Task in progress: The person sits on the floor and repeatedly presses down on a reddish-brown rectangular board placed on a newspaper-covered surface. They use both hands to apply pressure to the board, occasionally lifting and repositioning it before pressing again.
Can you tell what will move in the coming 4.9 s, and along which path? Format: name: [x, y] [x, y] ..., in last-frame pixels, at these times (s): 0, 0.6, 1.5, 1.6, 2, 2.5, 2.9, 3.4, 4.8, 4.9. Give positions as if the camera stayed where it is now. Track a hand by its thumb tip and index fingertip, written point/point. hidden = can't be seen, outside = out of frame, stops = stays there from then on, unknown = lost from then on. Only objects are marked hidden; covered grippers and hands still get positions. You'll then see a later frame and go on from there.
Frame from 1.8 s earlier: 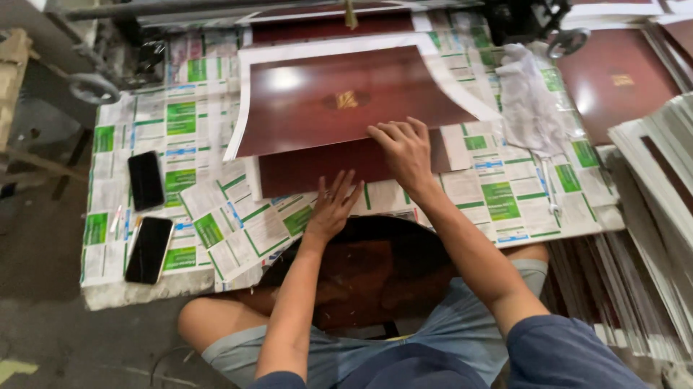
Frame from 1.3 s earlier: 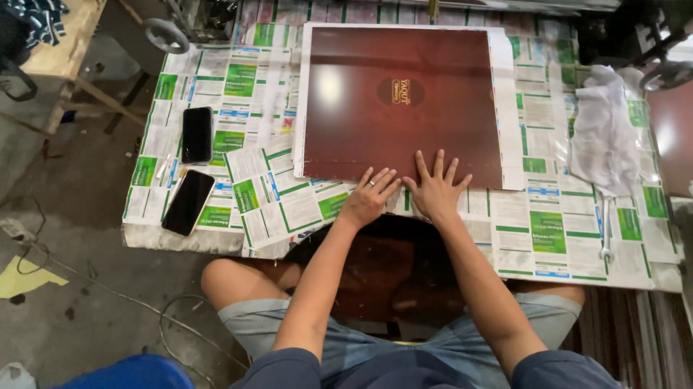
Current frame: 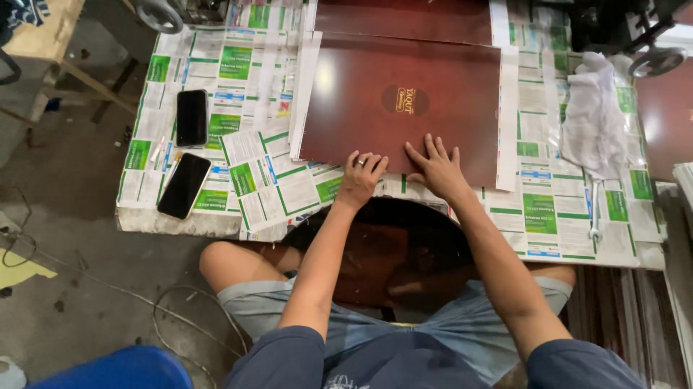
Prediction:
red-brown printed sheet: [404, 103] [404, 78] [406, 33] [404, 28] [407, 9] [407, 9] hidden hidden hidden hidden
red-brown printed sheet: hidden hidden [394, 121] [394, 121] [398, 97] [404, 79] [402, 81] [402, 44] hidden hidden
red-brown printed sheet: hidden hidden hidden hidden hidden [395, 143] [395, 143] [395, 143] [405, 80] [404, 76]
left hand: [380, 172]/[385, 158] [386, 183]/[398, 166] [381, 173]/[380, 146] [378, 172]/[378, 151] [376, 167]/[379, 150] [382, 189]/[396, 167] [378, 181]/[394, 167] [375, 171]/[386, 156] [379, 174]/[393, 160] [380, 176]/[393, 161]
right hand: [408, 176]/[408, 143] [409, 163]/[411, 139] [394, 115]/[410, 88] [392, 109]/[409, 82] [395, 175]/[401, 138] [432, 144]/[416, 126] [398, 171]/[407, 143] [399, 128]/[410, 101] [402, 165]/[411, 138] [398, 161]/[410, 133]

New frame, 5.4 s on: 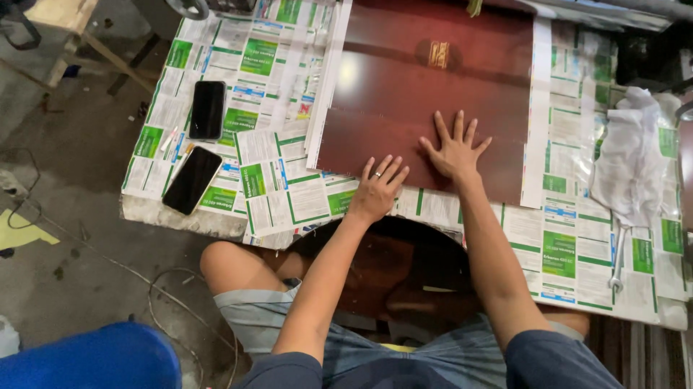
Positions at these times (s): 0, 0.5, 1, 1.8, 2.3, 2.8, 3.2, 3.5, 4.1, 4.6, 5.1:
red-brown printed sheet: [437, 55] [448, 20] [448, 20] hidden hidden hidden hidden hidden hidden hidden hidden
red-brown printed sheet: [417, 151] [417, 151] [449, 132] [448, 79] [448, 37] [454, 22] [454, 22] hidden hidden hidden hidden
red-brown printed sheet: hidden hidden [418, 170] [418, 170] [418, 170] [431, 121] [447, 93] [438, 107] [431, 70] [439, 29] [452, 26]
red-brown printed sheet: hidden hidden hidden hidden hidden hidden [416, 169] [416, 169] [416, 169] [416, 169] [431, 123]
left hand: [399, 187]/[405, 170] [394, 185]/[404, 167] [389, 193]/[409, 182] [386, 191]/[395, 177] [383, 188]/[387, 168] [386, 179]/[385, 162] [391, 192]/[403, 176] [393, 192]/[398, 174] [384, 188]/[390, 173] [379, 187]/[388, 172] [371, 180]/[387, 168]
right hand: [420, 143]/[438, 115] [416, 139]/[437, 107] [460, 156]/[444, 141] [425, 162]/[443, 134] [429, 121]/[448, 93] [424, 195]/[423, 156] [465, 155]/[453, 133] [425, 181]/[434, 155] [416, 147]/[437, 120] [416, 104]/[442, 81] [425, 193]/[430, 159]

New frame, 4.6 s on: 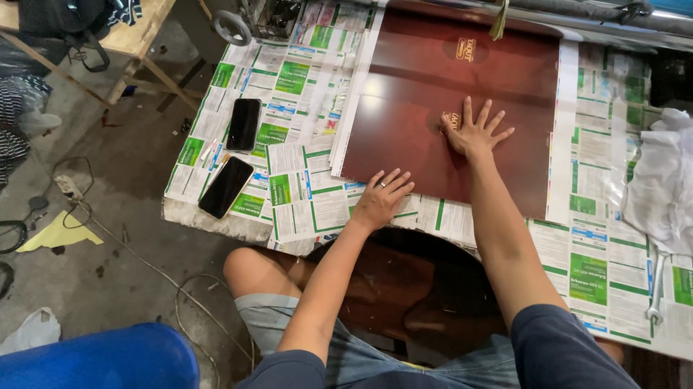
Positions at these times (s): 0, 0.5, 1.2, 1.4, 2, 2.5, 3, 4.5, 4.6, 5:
red-brown printed sheet: [444, 140] [455, 130] [470, 114] [471, 115] [471, 65] [480, 47] [480, 47] hidden hidden hidden
red-brown printed sheet: hidden hidden hidden hidden [447, 156] [454, 131] [464, 103] [477, 43] stops
red-brown printed sheet: hidden hidden hidden hidden hidden hidden [442, 184] [458, 128] [458, 131] [471, 111]
left hand: [403, 199]/[412, 185] [395, 192]/[411, 181] [411, 197]/[420, 185] [409, 198]/[417, 186] [399, 195]/[410, 183] [397, 192]/[411, 179] [405, 199]/[418, 185] [405, 186]/[406, 169] [406, 187]/[406, 171] [415, 197]/[420, 183]
right hand: [442, 121]/[469, 100] [449, 207]/[454, 174] [460, 189]/[466, 168] [440, 203]/[461, 172] [449, 150]/[469, 120] [445, 207]/[454, 166] [480, 170]/[470, 158] [436, 195]/[456, 156] [438, 206]/[453, 165] [479, 169]/[475, 165]

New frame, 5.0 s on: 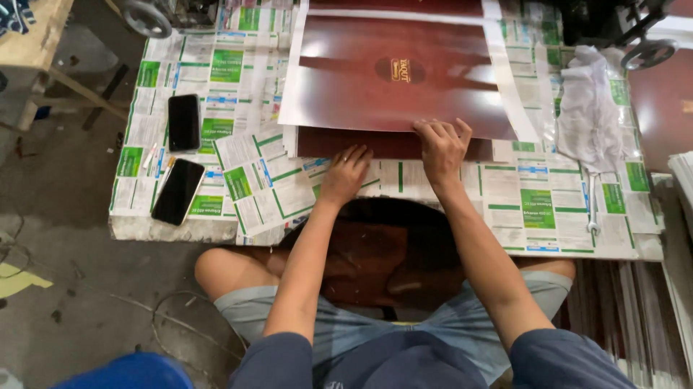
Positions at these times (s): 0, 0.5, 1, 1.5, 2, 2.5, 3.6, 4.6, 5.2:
red-brown printed sheet: [400, 71] [398, 69] [390, 34] [393, 9] [393, 9] hidden hidden hidden hidden
red-brown printed sheet: [390, 146] [390, 146] [390, 146] [390, 91] [395, 85] [391, 72] [392, 13] hidden hidden
red-brown printed sheet: hidden hidden hidden hidden [390, 145] hidden [392, 94] [395, 62] [394, 19]
right hand: [419, 127]/[415, 125] [396, 163]/[409, 132] [395, 124]/[409, 94] [390, 155]/[405, 114] [423, 132]/[413, 119] [395, 162]/[403, 134] [391, 165]/[398, 123] [397, 150]/[410, 120] [398, 107]/[413, 78]

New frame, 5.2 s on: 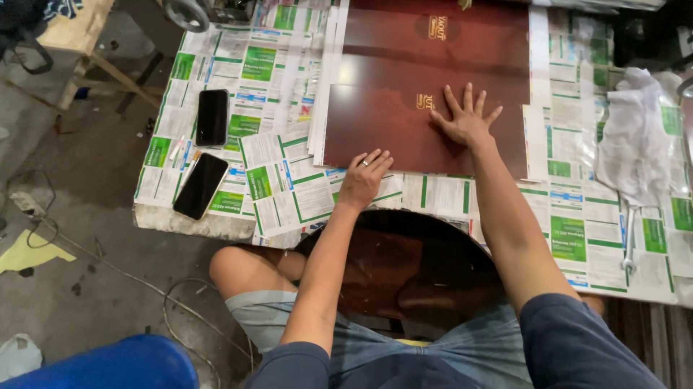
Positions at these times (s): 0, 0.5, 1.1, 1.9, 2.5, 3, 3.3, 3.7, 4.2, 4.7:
red-brown printed sheet: [422, 124] [428, 103] [433, 88] [437, 33] [445, 10] [445, 10] hidden hidden hidden hidden
red-brown printed sheet: hidden hidden hidden [421, 131] [432, 96] [432, 84] [435, 68] [433, 49] [441, 12] [441, 12]
red-brown printed sheet: hidden hidden hidden hidden hidden [417, 150] [417, 150] [417, 150] [417, 150] [441, 80]
left hand: [382, 170]/[390, 159] [380, 169]/[392, 155] [395, 171]/[398, 158] [383, 164]/[384, 148] [381, 160]/[394, 147] [392, 171]/[395, 159] [391, 171]/[394, 159] [387, 166]/[392, 152] [387, 160]/[390, 145] [402, 176]/[402, 157]
right hand: [429, 118]/[447, 90] [439, 166]/[434, 145] [425, 173]/[435, 144] [418, 125]/[436, 94] [451, 159]/[440, 138] [426, 171]/[434, 145] [415, 163]/[433, 132] [414, 143]/[433, 112] [417, 156]/[434, 115] [464, 138]/[456, 125]

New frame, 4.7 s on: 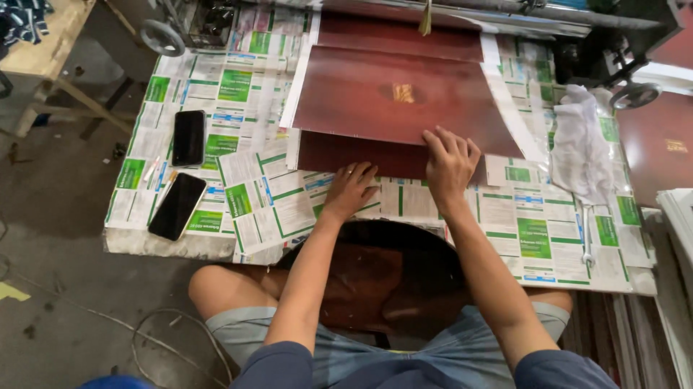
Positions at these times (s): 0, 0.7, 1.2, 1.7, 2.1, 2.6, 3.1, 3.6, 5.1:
red-brown printed sheet: [403, 94] [395, 80] [399, 54] [416, 65] [416, 65] hidden hidden hidden hidden
red-brown printed sheet: [384, 158] [384, 158] [384, 158] [404, 131] [401, 109] [396, 81] [397, 52] [404, 38] hidden
red-brown printed sheet: hidden hidden hidden [390, 153] [390, 153] [390, 153] [390, 153] [393, 119] [392, 43]
left hand: [376, 187]/[375, 170] [366, 180]/[370, 173] [364, 177]/[365, 160] [364, 180]/[372, 171] [345, 183]/[348, 167] [343, 183]/[348, 172] [342, 179]/[338, 156] [332, 174]/[348, 160] [344, 179]/[344, 161]
right hand: [430, 148]/[421, 137] [390, 165]/[405, 137] [388, 147]/[406, 117] [427, 163]/[413, 147] [399, 182]/[405, 156] [393, 161]/[410, 134] [389, 139]/[408, 112] [410, 167]/[401, 151] [381, 148]/[399, 117]

